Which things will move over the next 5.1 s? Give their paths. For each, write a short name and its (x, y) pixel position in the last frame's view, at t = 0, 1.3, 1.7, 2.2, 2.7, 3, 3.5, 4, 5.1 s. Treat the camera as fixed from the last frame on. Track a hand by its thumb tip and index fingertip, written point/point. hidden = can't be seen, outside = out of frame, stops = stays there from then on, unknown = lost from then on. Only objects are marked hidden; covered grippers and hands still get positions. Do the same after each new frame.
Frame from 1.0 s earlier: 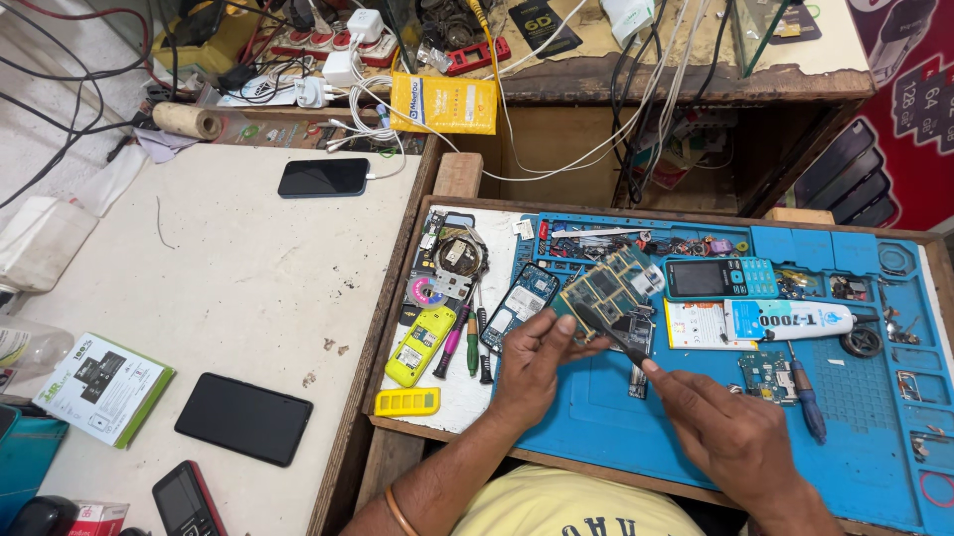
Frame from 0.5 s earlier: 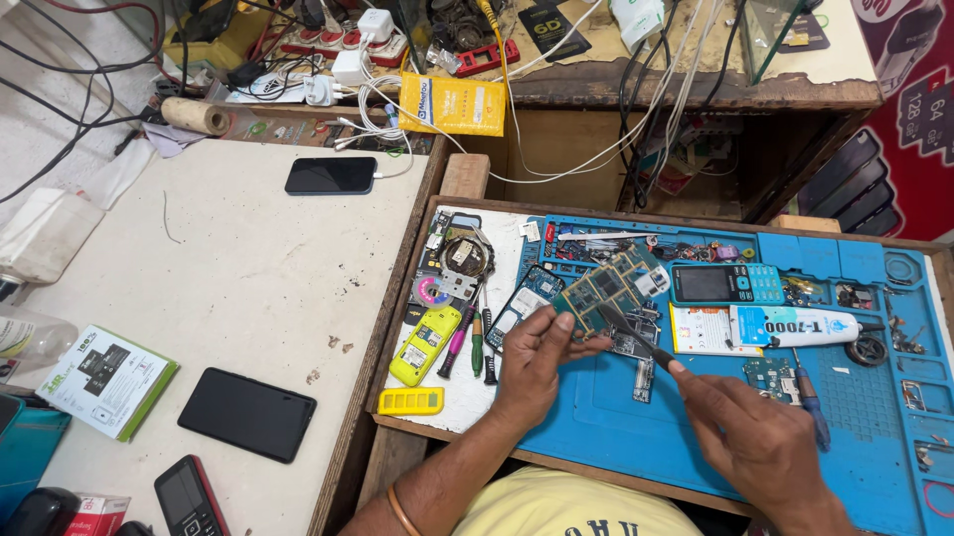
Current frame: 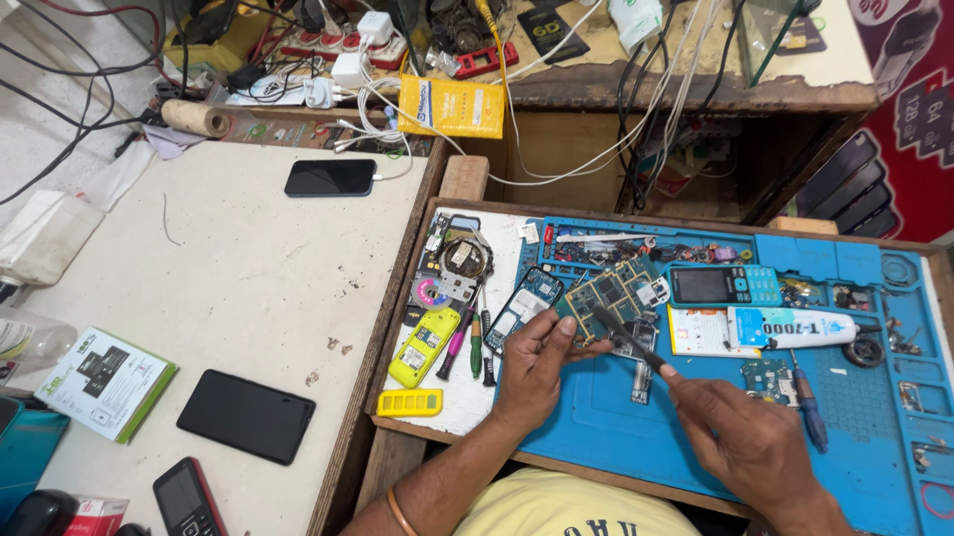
green phone circuit board: (611, 301) (621, 308) (609, 308) (614, 307) (601, 302) (590, 284) (649, 341) (656, 341) (646, 346)
black and white toothbrush: (659, 365) (643, 363) (649, 359) (669, 334) (668, 338) (628, 370) (789, 318) (754, 330) (738, 331)
left hand: (567, 324)/(592, 320) (584, 336)/(600, 332) (568, 330)/(588, 332) (570, 326)/(588, 334) (556, 320)/(576, 328) (545, 312)/(564, 316) (592, 341)/(613, 327) (600, 344)/(616, 320) (588, 337)/(600, 306)
right hand: (678, 409)/(665, 370) (652, 400)/(650, 358) (657, 400)/(657, 361) (682, 383)/(680, 343) (679, 385)/(680, 349) (654, 417)/(643, 378) (760, 364)/(753, 340) (716, 379)/(721, 345) (703, 391)/(710, 359)

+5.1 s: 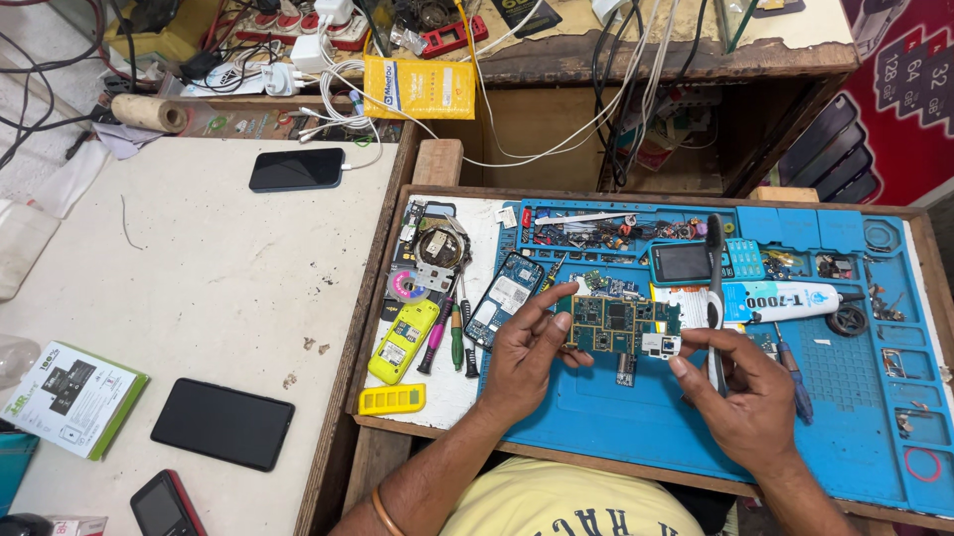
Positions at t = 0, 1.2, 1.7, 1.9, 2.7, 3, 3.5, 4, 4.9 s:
green phone circuit board: (623, 326) (633, 341) (634, 341) (636, 344) (633, 372) (627, 367) (623, 372) (622, 374) (629, 369)
black and white toothbrush: (714, 305) (697, 307) (688, 310) (675, 312) (660, 322) (655, 320) (649, 320) (645, 323) (658, 316)
left hand: (563, 321)/(575, 288) (575, 332)/(588, 297) (581, 335)/(591, 301) (581, 337)/(593, 302) (634, 409)/(621, 343) (630, 408)/(616, 340) (631, 416)/(619, 346) (634, 414)/(615, 352) (628, 408)/(617, 343)
right hand: (681, 368)/(687, 335) (698, 352)/(683, 348) (689, 352)/(678, 360) (690, 351)/(668, 363) (674, 368)/(655, 378) (670, 359)/(653, 369) (663, 358)/(650, 363) (660, 359)/(647, 368) (673, 355)/(655, 361)

